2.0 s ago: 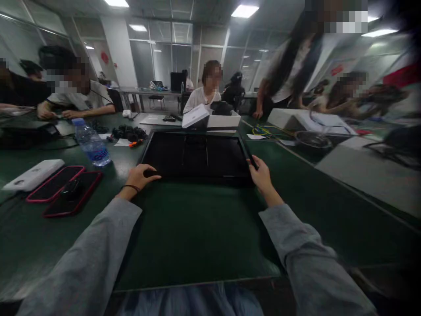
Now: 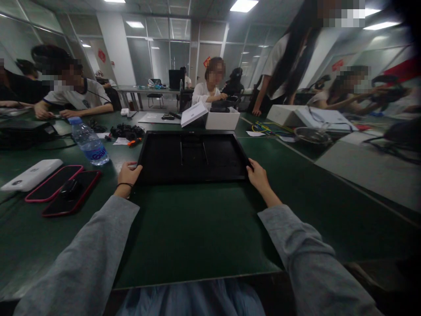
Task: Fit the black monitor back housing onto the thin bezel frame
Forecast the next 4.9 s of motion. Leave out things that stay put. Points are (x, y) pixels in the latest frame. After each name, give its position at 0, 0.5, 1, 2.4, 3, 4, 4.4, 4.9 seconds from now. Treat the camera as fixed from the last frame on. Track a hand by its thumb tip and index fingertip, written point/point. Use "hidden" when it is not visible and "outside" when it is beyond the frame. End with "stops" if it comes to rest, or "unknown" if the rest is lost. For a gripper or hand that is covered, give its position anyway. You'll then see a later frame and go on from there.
left hand: (140, 166)/(136, 164) (153, 165)/(148, 153) (153, 167)/(153, 157) (166, 175)/(159, 155) (154, 167)/(143, 151) (150, 165)/(144, 156) (150, 165)/(144, 156) (156, 169)/(158, 163)
right hand: (247, 166)/(246, 158) (240, 163)/(248, 152) (238, 165)/(244, 155) (220, 172)/(227, 153) (238, 164)/(252, 150) (237, 165)/(242, 156) (238, 165)/(242, 157) (223, 171)/(219, 163)

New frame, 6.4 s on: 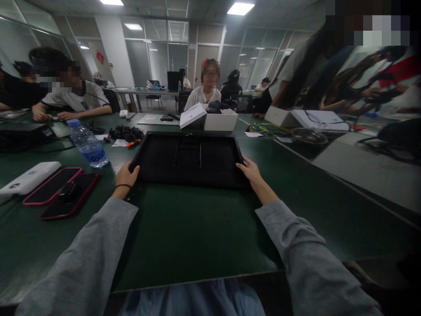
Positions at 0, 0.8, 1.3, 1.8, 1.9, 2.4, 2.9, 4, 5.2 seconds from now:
black monitor back housing: (188, 161) (262, 153) (290, 157) (285, 156) stops
thin black bezel frame: (188, 159) (262, 151) (290, 154) (299, 143) (298, 137) (247, 127) (205, 139) (191, 160) (193, 162)
left hand: (138, 166)/(132, 162) (141, 168)/(138, 163) (142, 169)/(141, 164) (143, 169)/(141, 165) (143, 169)/(141, 165) (142, 167)/(138, 161) (140, 160)/(138, 158) (141, 167)/(138, 169) (164, 183)/(162, 172)
right hand: (236, 164)/(238, 155) (288, 173)/(304, 168) (303, 181)/(338, 177) (305, 174)/(343, 168) (301, 170)/(333, 162) (264, 156)/(280, 140) (270, 155)/(276, 144) (243, 167)/(245, 162) (247, 167)/(247, 162)

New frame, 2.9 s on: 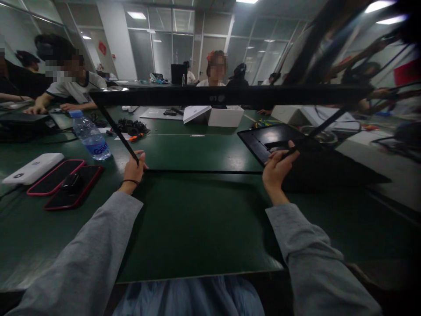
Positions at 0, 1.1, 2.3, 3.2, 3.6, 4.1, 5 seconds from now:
black monitor back housing: (294, 155) (294, 155) (294, 155) (294, 155) (294, 155) (295, 154) (267, 151)
thin black bezel frame: (210, 134) (195, 155) (197, 158) (197, 159) (198, 158) (196, 156) (201, 145)
left hand: (143, 154)/(142, 152) (144, 161)/(141, 163) (168, 178)/(165, 167) (167, 181)/(165, 170) (166, 178)/(160, 175) (165, 175)/(159, 172) (162, 166)/(156, 164)
right hand: (279, 152)/(286, 141) (248, 165)/(250, 159) (252, 164)/(252, 159) (252, 167)/(249, 160) (264, 166)/(261, 158) (307, 178)/(343, 181) (275, 172)/(299, 168)

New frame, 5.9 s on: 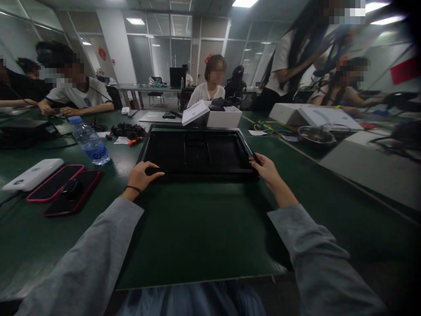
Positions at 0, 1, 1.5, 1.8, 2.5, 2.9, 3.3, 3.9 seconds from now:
thin black bezel frame: (197, 151) (197, 153) (197, 154) (197, 154) (197, 155) (195, 155) (194, 156) (191, 158)
left hand: (162, 172)/(156, 169) (146, 165)/(140, 161) (145, 167)/(142, 166) (146, 168)/(143, 167) (145, 167)/(142, 168) (143, 167)/(138, 168) (145, 166)/(137, 168) (138, 167)/(134, 166)
right hand: (251, 159)/(253, 153) (248, 165)/(250, 157) (251, 165)/(250, 156) (250, 166)/(249, 157) (250, 165)/(249, 157) (248, 165)/(247, 157) (245, 165)/(247, 157) (239, 163)/(241, 154)

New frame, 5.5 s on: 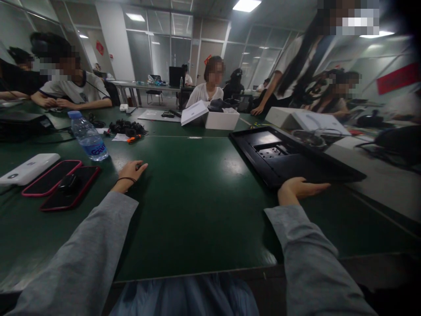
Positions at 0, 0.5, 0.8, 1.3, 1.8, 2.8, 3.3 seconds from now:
thin black bezel frame: hidden (293, 133) (254, 131) (202, 139) (196, 135) (193, 160) (193, 160)
left hand: (146, 165)/(142, 163) (146, 164)/(143, 163) (146, 164)/(142, 161) (140, 156)/(134, 149) (143, 161)/(138, 153) (144, 168)/(141, 167) (146, 167)/(143, 162)

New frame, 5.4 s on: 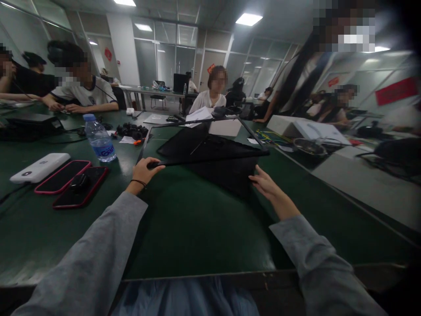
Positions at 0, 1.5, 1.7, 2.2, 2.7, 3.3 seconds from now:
thin black bezel frame: (201, 140) (202, 158) stops
left hand: (163, 166)/(158, 162) (159, 165)/(156, 162) (154, 167)/(149, 167) stops

